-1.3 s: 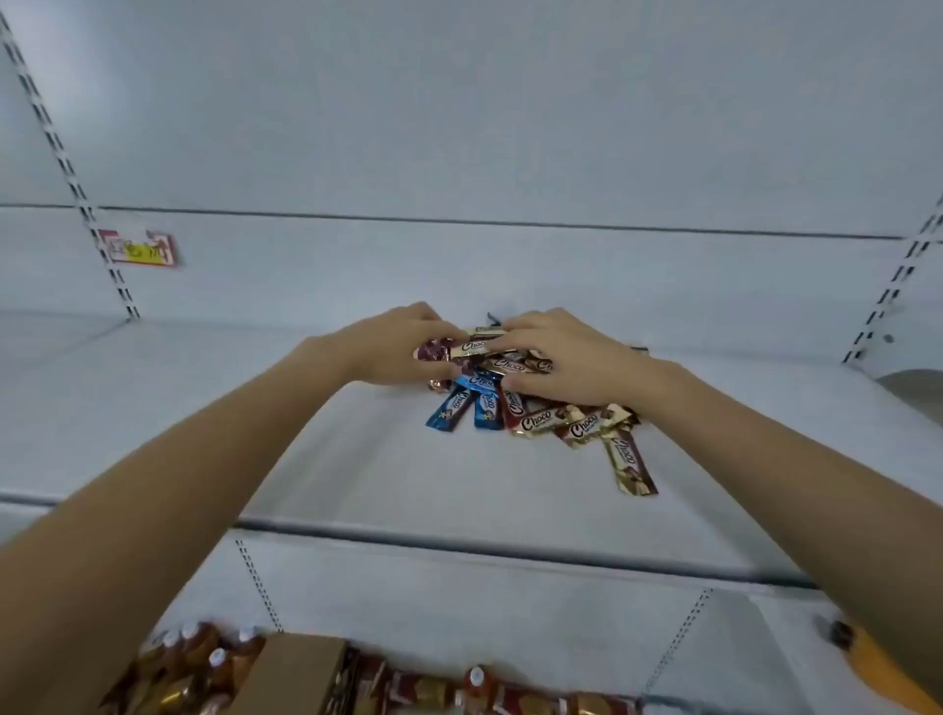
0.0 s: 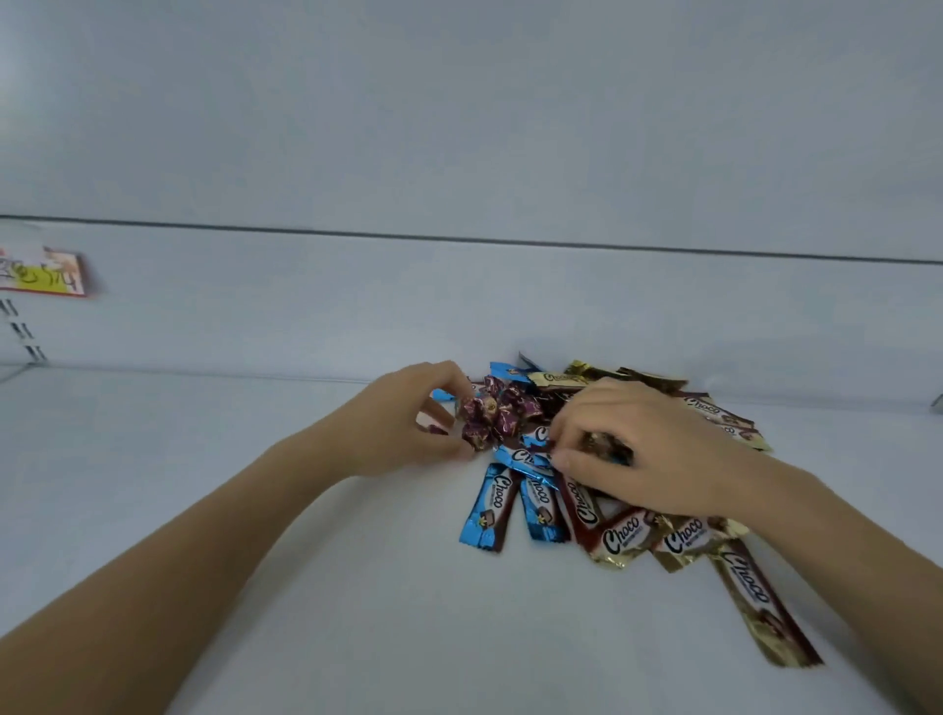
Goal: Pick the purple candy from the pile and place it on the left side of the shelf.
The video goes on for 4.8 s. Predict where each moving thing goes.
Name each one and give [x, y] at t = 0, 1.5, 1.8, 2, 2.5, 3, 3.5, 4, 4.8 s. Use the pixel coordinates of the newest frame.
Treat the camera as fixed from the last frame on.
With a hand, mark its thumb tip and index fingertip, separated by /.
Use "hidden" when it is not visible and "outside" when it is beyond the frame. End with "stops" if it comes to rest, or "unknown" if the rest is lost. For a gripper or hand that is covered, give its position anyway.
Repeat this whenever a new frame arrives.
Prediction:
bunch of purple wrapped candies: [480, 414] [424, 407] [436, 426] [459, 429] [431, 389] [428, 441] [463, 424] [511, 440] [456, 446]
bunch of purple and gold candies: [589, 439] [560, 362] [575, 367] [584, 385] [612, 367] [528, 389] [536, 368] [653, 378] [751, 446]
left hand: [479, 444]/[480, 410] [480, 383]/[467, 389] [504, 437]/[474, 385] [510, 436]/[487, 381] [458, 380]/[482, 349] [476, 463]/[432, 458] [511, 442]/[488, 379] [516, 417]/[511, 389] [468, 442]/[486, 444]
right hand: [550, 455]/[556, 466] [517, 366]/[527, 353] [521, 369]/[522, 337] [555, 342]/[541, 322] [596, 337]/[581, 319] [486, 418]/[512, 373] [503, 393]/[523, 371] [623, 392]/[639, 377] [713, 451]/[687, 444]

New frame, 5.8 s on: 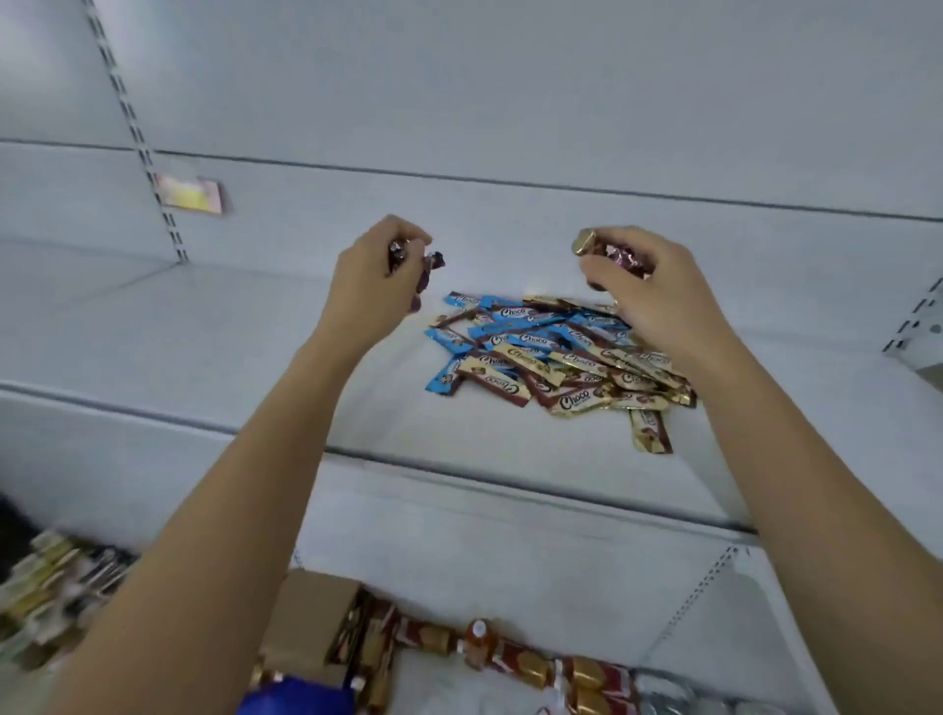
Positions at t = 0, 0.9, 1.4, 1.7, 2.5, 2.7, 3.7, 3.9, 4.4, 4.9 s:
bunch of purple wrapped candies: [413, 264] outside hidden outside outside outside outside outside outside outside
bunch of purple and gold candies: [613, 255] outside outside outside outside outside outside outside outside outside
left hand: [413, 240]/[430, 244] outside unknown
right hand: [582, 249]/[569, 234] outside outside outside outside outside outside outside outside outside

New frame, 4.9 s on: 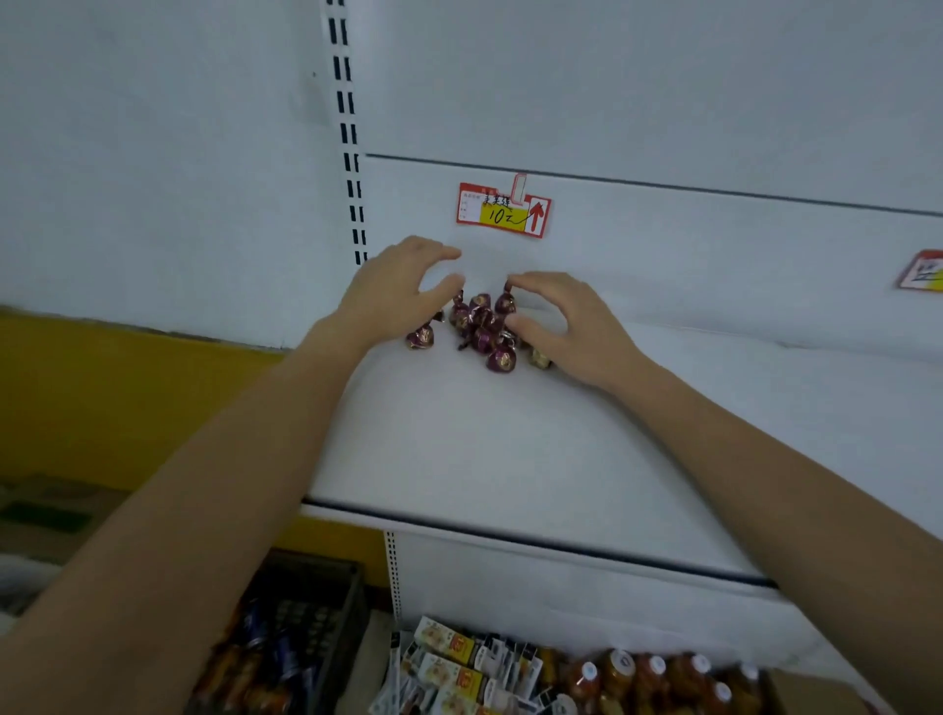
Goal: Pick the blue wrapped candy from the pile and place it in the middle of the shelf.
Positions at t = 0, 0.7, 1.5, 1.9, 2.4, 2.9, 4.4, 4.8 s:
left hand: [460, 272]/[459, 246] outside/[254, 667] outside outside unknown
right hand: [504, 313]/[503, 277] outside outside unknown

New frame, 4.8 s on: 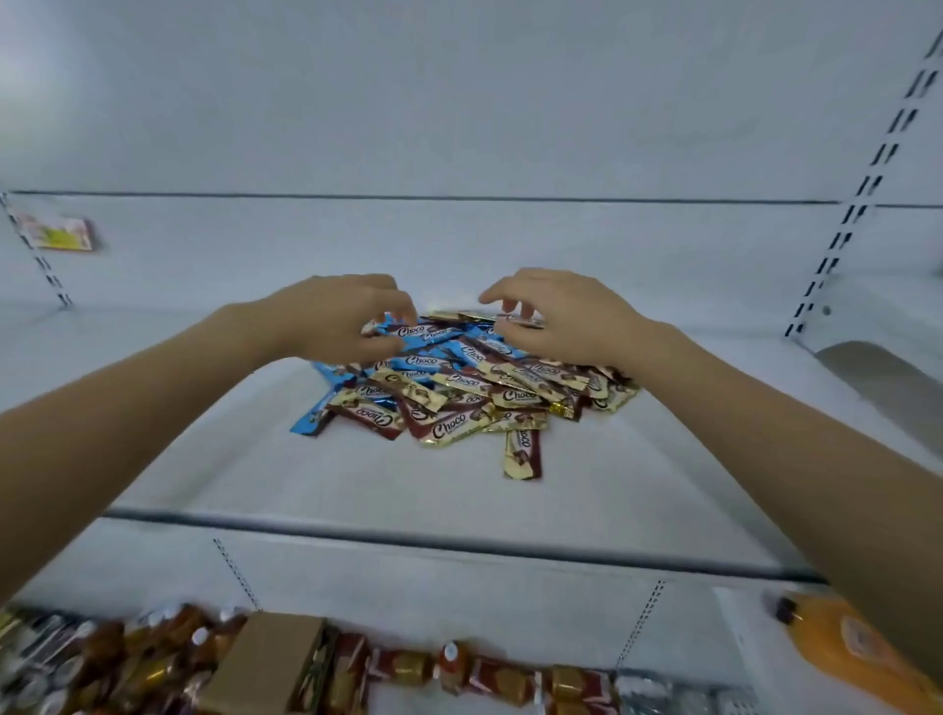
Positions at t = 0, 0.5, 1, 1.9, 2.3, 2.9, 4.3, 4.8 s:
bunch of blue Choco candy packets: [413, 336] [413, 336] [413, 336] [379, 302] [367, 317] [387, 323] [412, 328] [384, 290]
bunch of blue Choco candy packets: [479, 345] [478, 338] [499, 284] [500, 285] [514, 309] [549, 278] [484, 317] [493, 330]
left hand: [409, 340]/[418, 322] [434, 352]/[449, 338] [403, 303]/[420, 280] [386, 283]/[392, 268] [380, 312]/[401, 291] [404, 349]/[432, 306] [437, 345]/[405, 338] [403, 294]/[412, 264]
right hand: [493, 318]/[476, 294] [462, 352]/[464, 324] [476, 283]/[471, 283] [482, 280]/[480, 285] [499, 267]/[491, 274] [547, 216]/[545, 253] [461, 333]/[479, 328] [482, 339]/[504, 338]

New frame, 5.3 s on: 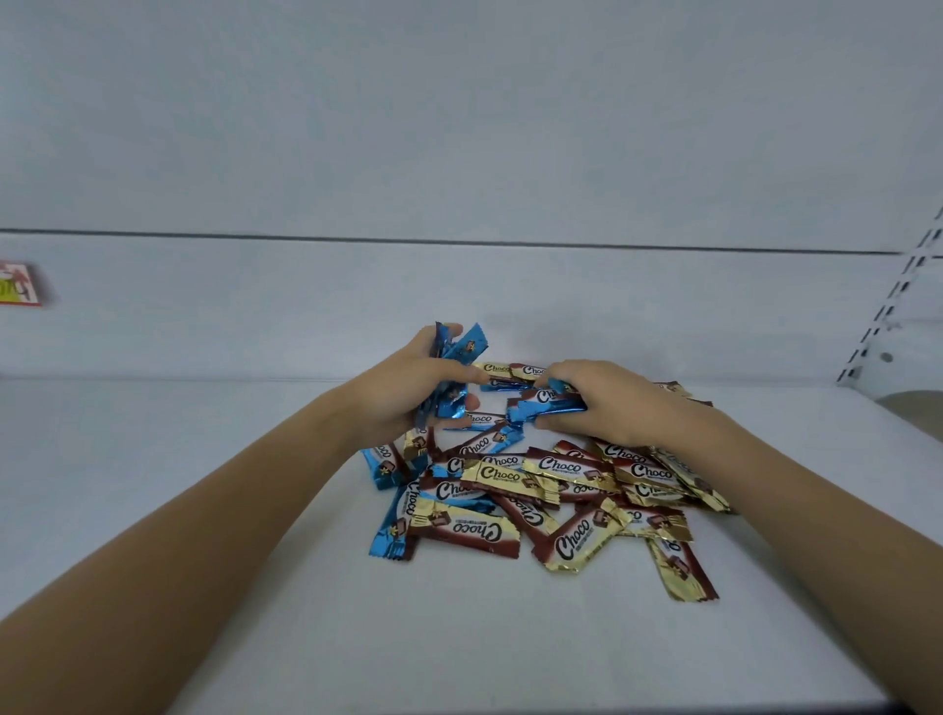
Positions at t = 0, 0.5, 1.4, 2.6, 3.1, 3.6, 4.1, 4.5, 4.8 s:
bunch of blue Choco candy packets: [454, 366] [440, 381] [452, 358] [367, 305] hidden hidden hidden hidden hidden
bunch of blue Choco candy packets: [547, 401] [575, 360] [537, 409] [711, 349] outside outside hidden hidden hidden
left hand: [484, 371]/[481, 338] [473, 338]/[472, 347] [476, 359]/[467, 307] [379, 315]/[387, 241] unknown
right hand: [528, 419]/[539, 401] [538, 362]/[550, 369] [498, 432]/[499, 417] [644, 323]/[654, 261] outside outside unknown

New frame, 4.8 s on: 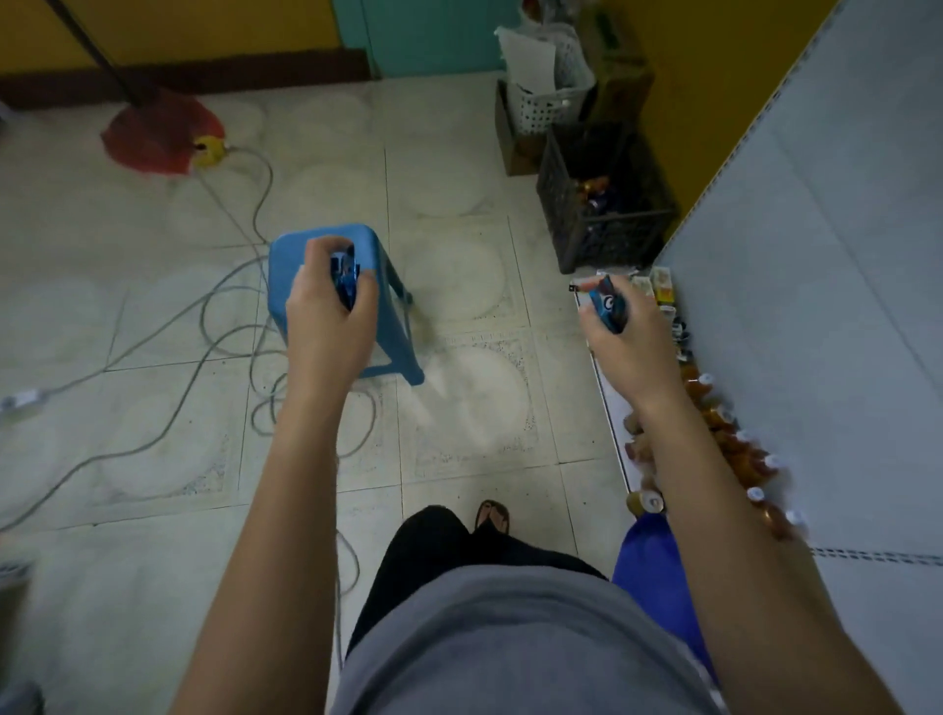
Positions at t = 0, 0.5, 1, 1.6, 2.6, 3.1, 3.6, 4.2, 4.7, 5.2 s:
bunch of blue Choco candy packets: [345, 277] outside outside outside outside outside outside hidden hidden hidden
bunch of blue Choco candy packets: [609, 304] [858, 124] outside outside outside outside outside hidden hidden hidden
left hand: [364, 265]/[352, 244] outside outside outside outside outside outside [712, 542]/[732, 550] outside unknown
right hand: [583, 305]/[578, 294] [829, 109]/[833, 92] outside outside outside outside outside [574, 656]/[595, 687] outside unknown

